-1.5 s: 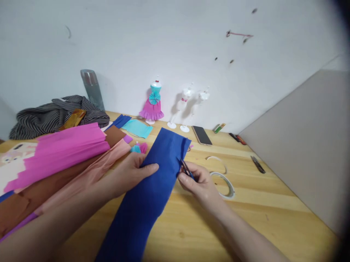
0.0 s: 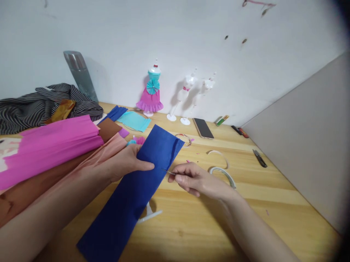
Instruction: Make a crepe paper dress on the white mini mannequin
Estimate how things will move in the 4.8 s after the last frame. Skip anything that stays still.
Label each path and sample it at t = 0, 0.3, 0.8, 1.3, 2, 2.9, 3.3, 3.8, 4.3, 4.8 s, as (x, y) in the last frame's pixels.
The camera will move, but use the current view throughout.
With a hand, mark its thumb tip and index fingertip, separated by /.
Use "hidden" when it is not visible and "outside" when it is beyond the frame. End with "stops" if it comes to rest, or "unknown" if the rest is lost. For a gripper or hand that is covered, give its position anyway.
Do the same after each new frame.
left hand: (158, 169)/(160, 163) (160, 170)/(160, 167) (155, 169)/(158, 167) (155, 172)/(158, 170) (157, 171)/(158, 167) (158, 169)/(158, 163) (158, 169)/(158, 164) (157, 168)/(157, 163) stops
right hand: (172, 177)/(173, 185) (171, 174)/(168, 181) (170, 172)/(166, 179) (170, 173)/(168, 181) (168, 176)/(165, 183) (169, 175)/(165, 182) (167, 173)/(163, 181) (166, 172)/(162, 180) stops

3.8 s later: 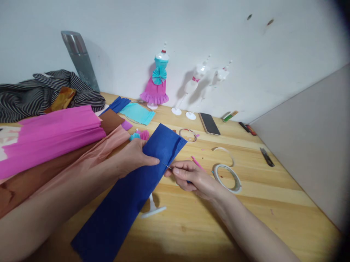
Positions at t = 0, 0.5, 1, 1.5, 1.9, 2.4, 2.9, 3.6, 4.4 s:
long blue crepe paper strip: (130, 193) (130, 193) (130, 192) (130, 193) (130, 193) (130, 193) (134, 185) stops
small blue thread snips: (172, 169) (171, 169) (170, 170) (170, 170) (169, 171) (169, 170) (181, 163) (177, 162) (176, 166)
left hand: (163, 164)/(162, 159) (162, 162)/(161, 158) (161, 162)/(159, 158) (162, 162)/(159, 159) (162, 162)/(160, 158) (162, 161)/(160, 158) (159, 161)/(161, 152) (161, 159)/(162, 151) (158, 159)/(157, 161)
right hand: (172, 168)/(167, 176) (171, 169)/(166, 177) (171, 170)/(166, 178) (170, 169)/(167, 179) (170, 169)/(167, 179) (170, 170)/(167, 178) (177, 167)/(180, 173) (180, 162)/(190, 178) (177, 166)/(177, 178)

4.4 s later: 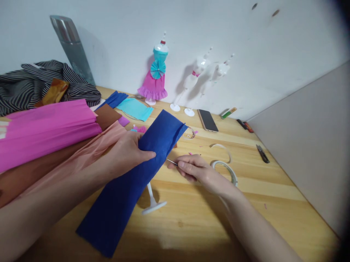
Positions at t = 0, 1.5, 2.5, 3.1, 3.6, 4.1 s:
left hand: (156, 156)/(154, 157) (158, 161)/(155, 162) (158, 161)/(156, 161) (161, 163)/(160, 160) (161, 161)/(161, 158) (163, 162)/(163, 158)
right hand: (175, 162)/(175, 174) (172, 162)/(170, 176) (171, 162)/(167, 174) (170, 164)/(168, 175) (173, 160)/(168, 173) (172, 160)/(168, 172)

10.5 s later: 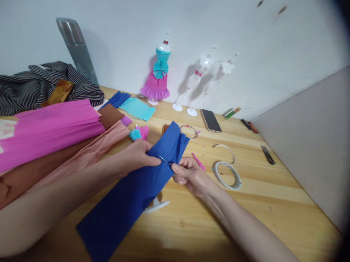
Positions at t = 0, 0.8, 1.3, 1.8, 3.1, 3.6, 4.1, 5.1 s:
long blue crepe paper strip: (133, 191) (131, 191) (132, 192) (132, 193) (131, 195) (130, 196) (128, 198) (124, 199)
left hand: (165, 165)/(163, 166) (163, 163)/(158, 165) (166, 165)/(162, 165) (168, 163)/(158, 167) (167, 167)/(157, 171) (167, 167)/(158, 171) (168, 167)/(155, 170) (162, 167)/(153, 166)
right hand: (172, 165)/(182, 176) (175, 161)/(184, 171) (173, 163)/(180, 172) (174, 163)/(180, 173) (172, 165)/(178, 177) (172, 166)/(178, 177) (171, 167)/(169, 175) (172, 163)/(177, 175)

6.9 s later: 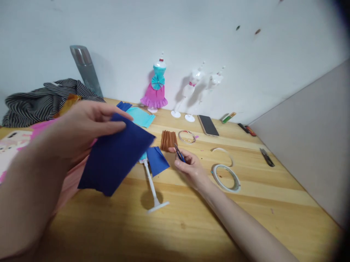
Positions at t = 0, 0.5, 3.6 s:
long blue crepe paper strip: (114, 154) (71, 145) (54, 170)
small blue thread snips: (180, 154) (162, 173) (197, 146)
small blue crepe paper piece: (157, 161) (157, 161) (170, 168)
left hand: (126, 126)/(128, 121) (91, 112)/(88, 108) (161, 151)/(164, 152)
right hand: (173, 162)/(170, 150) (161, 175)/(157, 167) (188, 157)/(188, 158)

